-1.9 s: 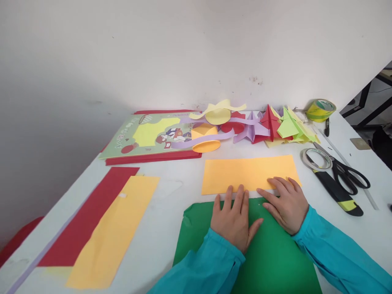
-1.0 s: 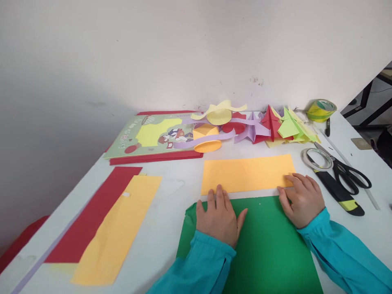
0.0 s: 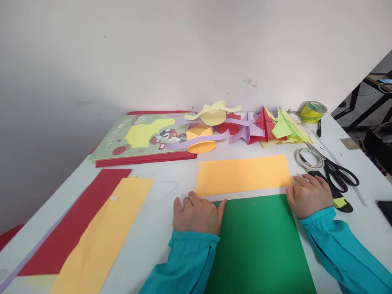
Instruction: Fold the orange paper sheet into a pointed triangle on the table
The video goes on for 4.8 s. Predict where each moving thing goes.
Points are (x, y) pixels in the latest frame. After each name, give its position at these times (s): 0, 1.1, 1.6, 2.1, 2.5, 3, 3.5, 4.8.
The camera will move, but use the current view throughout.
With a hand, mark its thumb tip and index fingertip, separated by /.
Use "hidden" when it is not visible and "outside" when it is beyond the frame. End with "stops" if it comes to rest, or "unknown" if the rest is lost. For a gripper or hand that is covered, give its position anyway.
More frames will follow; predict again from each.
orange rectangular paper sheet: (244, 175) (243, 176) (244, 182) (250, 183) (259, 176) (262, 170) (247, 184) (216, 178)
left hand: (222, 198)/(199, 200) (240, 190)/(240, 191) (250, 196)/(251, 196) (244, 198)/(247, 198) (222, 185)/(227, 188) (197, 176)/(202, 177) (247, 204)/(254, 202) (221, 188)/(228, 190)
right hand: (293, 182)/(293, 188) (254, 189)/(257, 187) (252, 194)/(250, 193) (256, 197)/(253, 196) (266, 185)/(261, 186) (273, 181)/(267, 179) (256, 198)/(250, 196) (272, 180)/(269, 180)

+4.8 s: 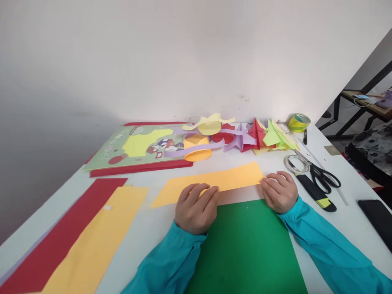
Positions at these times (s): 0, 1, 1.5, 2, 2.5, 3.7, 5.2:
orange rectangular paper sheet: (211, 182) (226, 190) (229, 188) (235, 176) (239, 172) (233, 181) (252, 171)
left hand: (215, 192)/(222, 193) (234, 203)/(240, 203) (235, 203)/(241, 202) (216, 189)/(221, 192) (192, 186)/(197, 185) (242, 199)/(247, 198) (191, 182)/(199, 180)
right hand: (263, 184)/(260, 184) (246, 193)/(246, 194) (247, 197)/(249, 199) (260, 186)/(255, 186) (263, 181)/(258, 182) (247, 194)/(244, 199) (263, 181)/(259, 181)

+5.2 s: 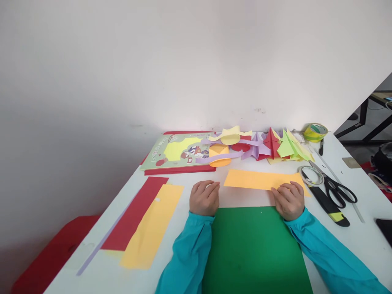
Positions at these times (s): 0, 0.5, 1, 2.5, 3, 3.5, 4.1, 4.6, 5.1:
orange rectangular paper sheet: (266, 180) (253, 187) (250, 188) (247, 190) (250, 190) (258, 186) (267, 180) (262, 181) (253, 190)
left hand: (217, 187)/(223, 185) (250, 202)/(255, 201) (249, 201)/(256, 201) (247, 202)/(254, 202) (253, 204)/(257, 205) (240, 197)/(246, 198) (224, 188)/(230, 188) (233, 194)/(238, 193) (254, 204)/(259, 203)
right hand: (275, 190)/(272, 190) (263, 200)/(259, 200) (261, 201)/(258, 201) (261, 202)/(257, 202) (261, 203)/(257, 203) (268, 197)/(264, 196) (276, 191)/(272, 190) (272, 192)/(268, 192) (261, 203)/(257, 203)

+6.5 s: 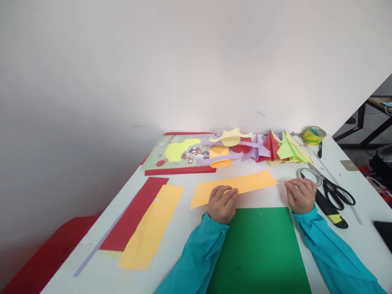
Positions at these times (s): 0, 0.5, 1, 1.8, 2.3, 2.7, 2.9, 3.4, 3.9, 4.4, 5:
orange rectangular paper sheet: (234, 186) (248, 191) (251, 191) (264, 182) (265, 182) (265, 181) (257, 187) (252, 191) (245, 189) (240, 186) (240, 186)
left hand: (235, 195)/(241, 194) (250, 203)/(256, 202) (251, 204)/(257, 205) (225, 189)/(232, 188) (222, 188)/(228, 187) (228, 190)/(232, 190) (247, 201)/(253, 200) (255, 205)/(260, 206) (245, 201)/(253, 201) (240, 197)/(247, 197) (239, 197)/(246, 196)
right hand: (288, 184)/(285, 184) (261, 205)/(256, 205) (263, 203)/(258, 202) (275, 192)/(269, 192) (276, 192)/(271, 191) (275, 192)/(270, 191) (268, 198)/(262, 198) (261, 204)/(257, 205) (269, 200)/(264, 198) (282, 190)/(277, 189) (285, 190)/(283, 192)

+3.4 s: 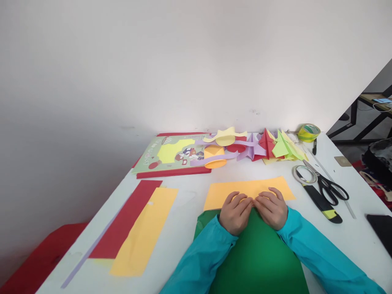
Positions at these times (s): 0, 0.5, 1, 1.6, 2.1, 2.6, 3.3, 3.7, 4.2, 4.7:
orange rectangular paper sheet: (248, 190) (241, 189) (235, 186) (235, 186) (245, 189) (250, 185) (249, 190) (250, 191) (252, 192) (253, 191)
left hand: (250, 205)/(255, 205) (241, 201)/(248, 201) (236, 197)/(242, 197) (235, 197)/(241, 196) (249, 207)/(255, 205) (254, 200)/(255, 204) (255, 202)/(252, 203) (255, 203)/(252, 206) stops
right hand: (257, 204)/(252, 204) (265, 199)/(260, 197) (278, 188)/(273, 187) (281, 188)/(279, 190) (259, 195)/(256, 206) (258, 197)/(258, 205) (256, 202)/(258, 208) (256, 203)/(259, 208) stops

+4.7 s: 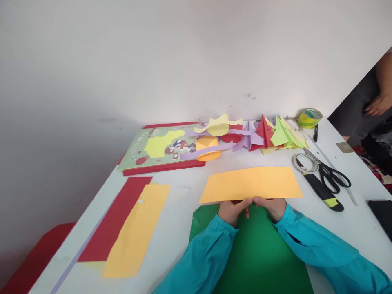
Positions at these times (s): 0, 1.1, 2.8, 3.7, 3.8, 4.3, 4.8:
left hand: (255, 199)/(251, 200) (252, 198)/(248, 200) (246, 197)/(243, 194) (243, 195)/(240, 185) (243, 195)/(240, 185) (240, 196)/(237, 192) (239, 196)/(235, 196)

